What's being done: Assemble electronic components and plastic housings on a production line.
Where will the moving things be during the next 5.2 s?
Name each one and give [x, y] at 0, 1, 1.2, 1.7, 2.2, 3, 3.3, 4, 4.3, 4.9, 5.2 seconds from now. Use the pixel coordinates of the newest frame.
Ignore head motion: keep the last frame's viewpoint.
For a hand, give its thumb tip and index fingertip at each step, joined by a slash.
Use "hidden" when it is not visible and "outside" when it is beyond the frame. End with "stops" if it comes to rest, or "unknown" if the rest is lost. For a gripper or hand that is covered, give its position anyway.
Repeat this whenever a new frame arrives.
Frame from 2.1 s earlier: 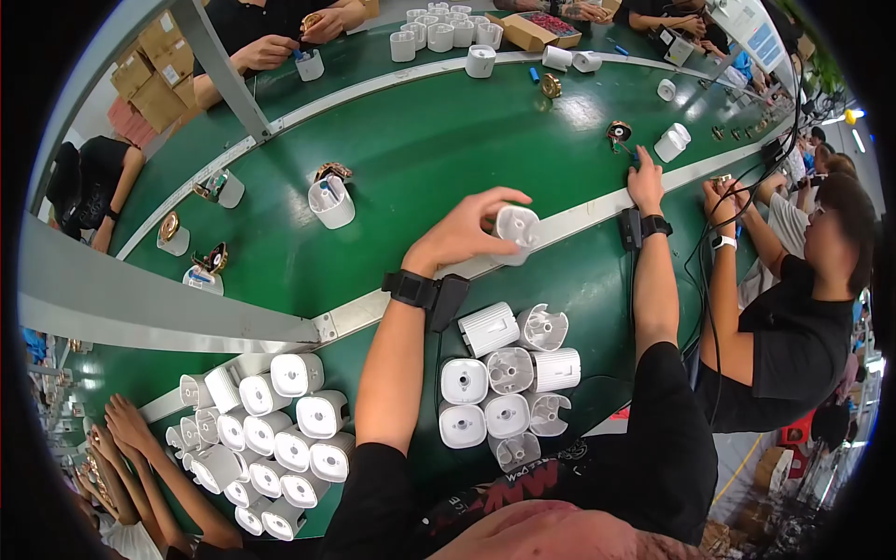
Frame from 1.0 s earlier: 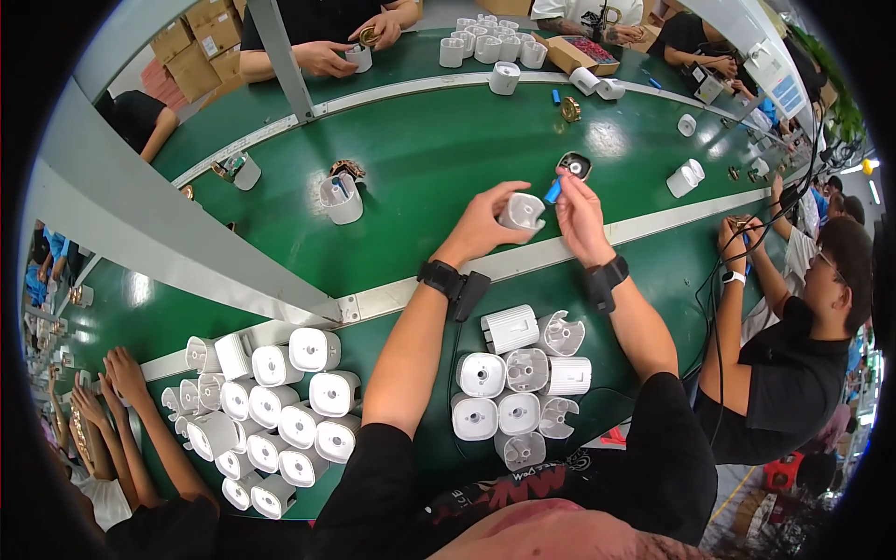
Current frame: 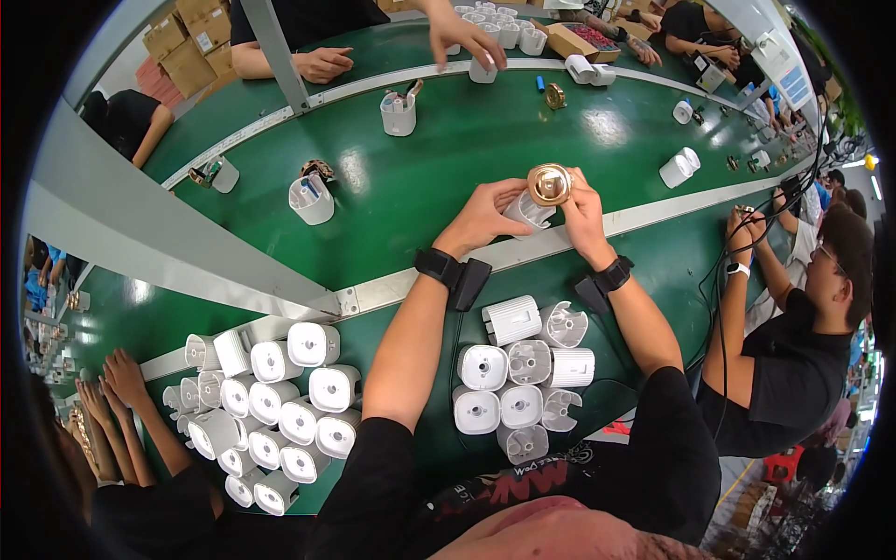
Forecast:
white plastic housing: [526, 213] [514, 215] [487, 192] [383, 161] [349, 173] stops
gold cap with blue battery: [549, 185] [527, 178] [509, 167] [358, 154] [309, 170] stops
white plastic housing: [675, 171] [675, 171] [675, 171] [656, 173] [618, 169] [548, 283] stops
white plastic housing: [687, 160] [687, 160] [687, 160] [687, 160] [687, 160] [651, 164] [654, 172] [531, 198] [515, 184] [509, 186] [503, 187]
gold cap with blue battery: hidden hidden hidden hidden hidden [662, 144] [662, 144] [662, 144] [662, 144] [655, 152] [646, 164]
left hand: [532, 235]/[536, 185] [516, 228]/[518, 186] [498, 208]/[491, 170] [405, 169]/[357, 153] [440, 157]/[411, 137] [469, 169]/[465, 167] [471, 174]/[465, 170] [537, 225]/[529, 182] [519, 208]/[510, 169] [517, 211]/[500, 170] [514, 211]/[495, 169]
right hand: [551, 189]/[544, 189] [535, 206]/[527, 195] [529, 212]/[521, 195] [657, 172]/[669, 162] [623, 176]/[633, 170] [648, 173]/[660, 164] [648, 179]/[662, 173] [556, 189]/[536, 197] [654, 181]/[658, 177] [647, 183]/[656, 174] [642, 184]/[646, 179]

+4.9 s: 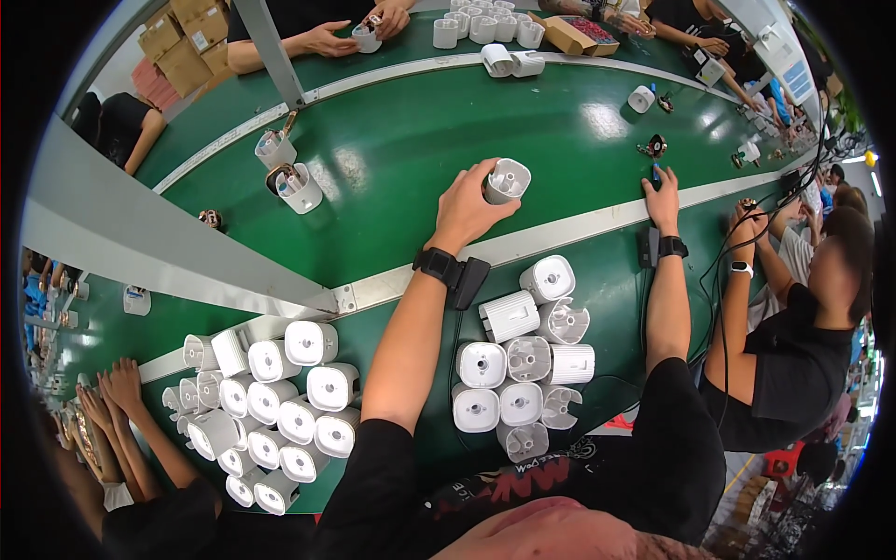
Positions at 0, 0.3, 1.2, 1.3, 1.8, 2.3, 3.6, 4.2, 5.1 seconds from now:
white plastic housing: [507, 182] [501, 182] [504, 181] [501, 181] [513, 193] [519, 186] [536, 183] [528, 184] [337, 191]
gold cap with blue battery: [655, 147] [646, 159] [577, 156] [572, 161] [574, 155] [566, 159] [552, 154] [541, 154] [331, 154]
left hand: [515, 206]/[498, 165] [512, 206]/[493, 164] [518, 204]/[502, 163] [519, 204]/[503, 163] [532, 217]/[517, 177] [529, 215]/[517, 161] [550, 208]/[523, 161] [541, 207]/[517, 165] [556, 264]/[587, 229]
right hand: [647, 177]/[655, 168] [641, 178]/[645, 173] [600, 163]/[587, 162] [599, 166]/[585, 161] [573, 177]/[570, 178] [565, 181]/[562, 182] [530, 220]/[552, 168] [537, 220]/[540, 172] [602, 181]/[601, 179]

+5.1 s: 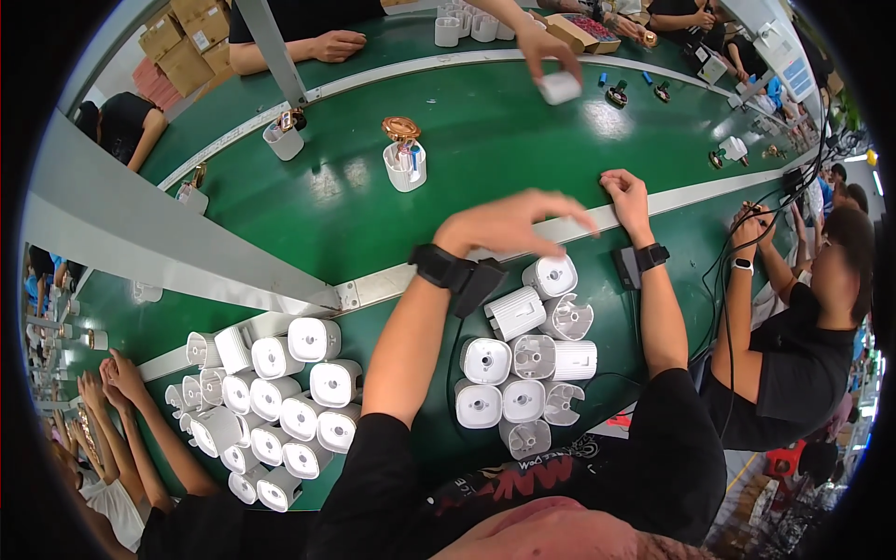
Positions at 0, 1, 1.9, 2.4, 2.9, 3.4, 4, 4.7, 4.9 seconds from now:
white plastic housing: [552, 276] [493, 170] [490, 168] [482, 167] [477, 166] [510, 172] [509, 182] stops
gold cap with blue battery: hidden [676, 141] [676, 141] [667, 142] [621, 165] [577, 145] [591, 148] [560, 159] [545, 164]
left hand: [559, 260]/[589, 225] [499, 183]/[489, 147] [497, 190]/[492, 154] [486, 184]/[484, 146] [493, 183]/[480, 148] [513, 195]/[492, 152] [524, 210]/[500, 169] stops
right hand: [605, 179]/[603, 176] [605, 181]/[602, 179] [666, 180]/[675, 175] [665, 170]/[671, 162] [641, 164]/[624, 152] [538, 152]/[525, 143] [541, 167]/[541, 163] [528, 182]/[531, 177] [520, 197]/[522, 180]

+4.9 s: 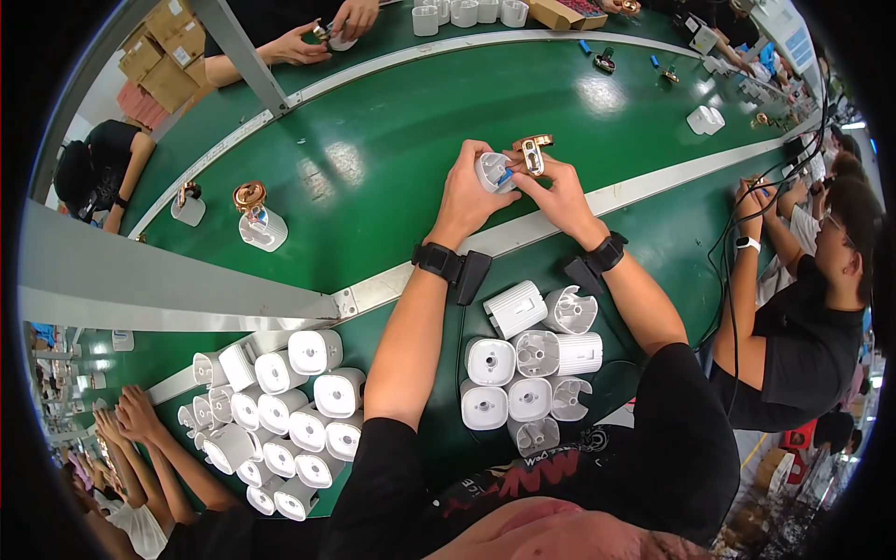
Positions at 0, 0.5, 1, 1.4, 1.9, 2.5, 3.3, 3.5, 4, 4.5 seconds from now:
white plastic housing: [494, 172] [482, 171] [388, 154] [233, 258] stops
gold cap with blue battery: [532, 154] [521, 160] [409, 137] [226, 247] stops
left hand: [518, 195]/[489, 154] [506, 188]/[479, 152] [413, 154]/[364, 148] [394, 158]/[347, 142] [529, 304]/[539, 264] [534, 295]/[535, 266] [515, 195]/[513, 186] [508, 193]/[507, 186] [482, 158]/[483, 151] [474, 156]/[469, 150]
right hand: [513, 185]/[514, 167] [500, 210]/[495, 166] [539, 161]/[533, 153] [612, 147]/[606, 145] [605, 149]/[600, 147] stops

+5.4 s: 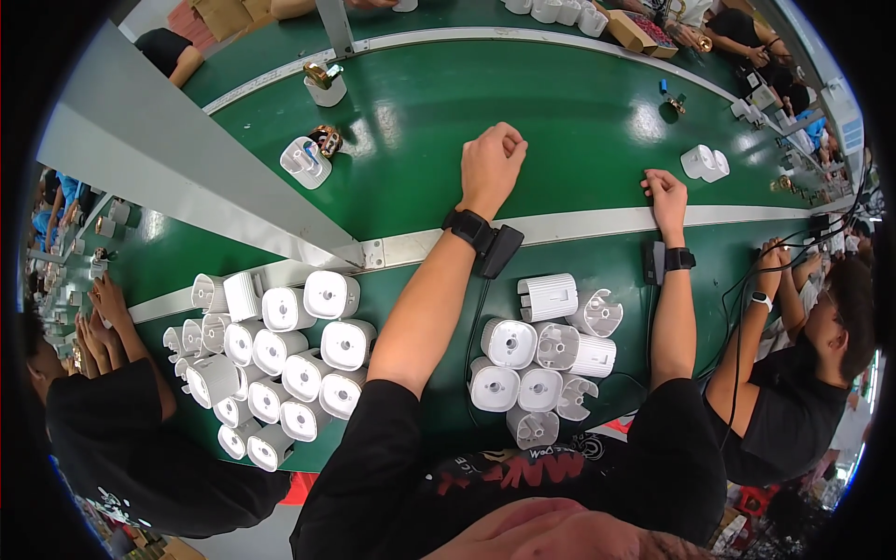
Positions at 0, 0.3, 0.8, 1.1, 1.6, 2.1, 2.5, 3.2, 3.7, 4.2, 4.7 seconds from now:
white plastic housing: [697, 162] [697, 162] [697, 162] [682, 160] [676, 159] [614, 157] [572, 160] [544, 144] [535, 141] [544, 132] [502, 135]
gold cap with blue battery: hidden hidden hidden hidden [715, 161] [715, 161] [715, 161] [715, 161] [715, 161] [696, 160] [676, 169]
left hand: [521, 144]/[516, 143] [520, 150]/[518, 148] [519, 138]/[518, 139] [496, 117]/[501, 114] [494, 122]/[500, 117] [560, 155]/[552, 129] [562, 177]/[545, 135] [538, 145]/[505, 125] [530, 140]/[493, 125] [545, 152]/[508, 126] [545, 149]/[511, 112]

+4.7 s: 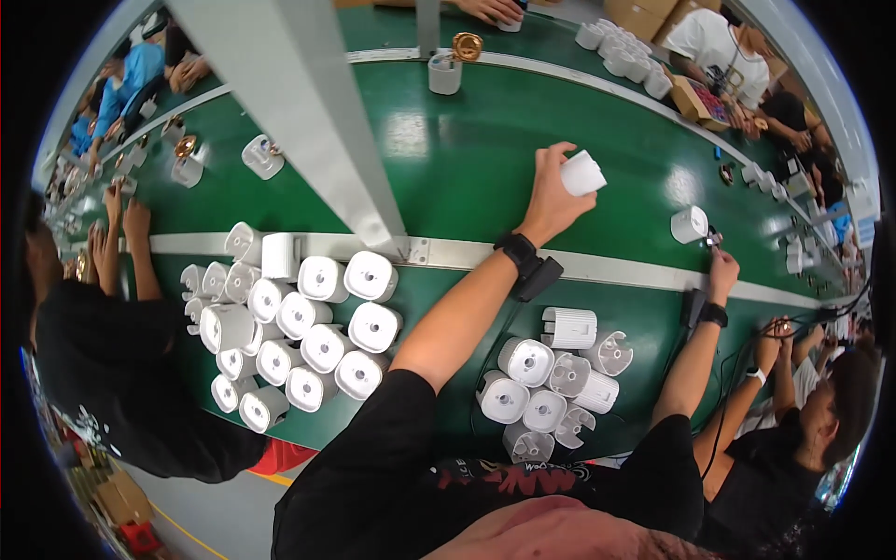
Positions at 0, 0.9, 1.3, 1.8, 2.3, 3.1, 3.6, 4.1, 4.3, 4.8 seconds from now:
white plastic housing: [581, 174] [615, 204] [619, 206] [619, 202] [620, 203] [609, 186] [612, 184] [526, 143] [520, 142] [506, 149]
white plastic housing: [689, 224] [689, 224] [689, 224] [689, 224] [689, 224] [689, 224] [689, 224] [689, 224] [646, 210] [634, 208]
gold cap with blue battery: [713, 238] [697, 217] [699, 238] [695, 235] [684, 236] [643, 215] [640, 216] [555, 163] [544, 161] [526, 159]
left hand: [600, 192]/[578, 150] [616, 234]/[615, 183] [621, 233]/[624, 183] [614, 216]/[623, 181] [612, 220]/[629, 184] [611, 206]/[614, 164] [618, 205]/[617, 162] [542, 159]/[515, 125] [523, 161]/[500, 121] [597, 180]/[594, 121]
right hand: [720, 254]/[727, 250] [666, 199]/[664, 184] [649, 209]/[656, 202] [642, 209]/[652, 211] [638, 212]/[651, 214] [602, 228]/[626, 184] [595, 235]/[620, 184] [621, 224]/[632, 195] [623, 215]/[637, 191] [630, 224]/[646, 228]

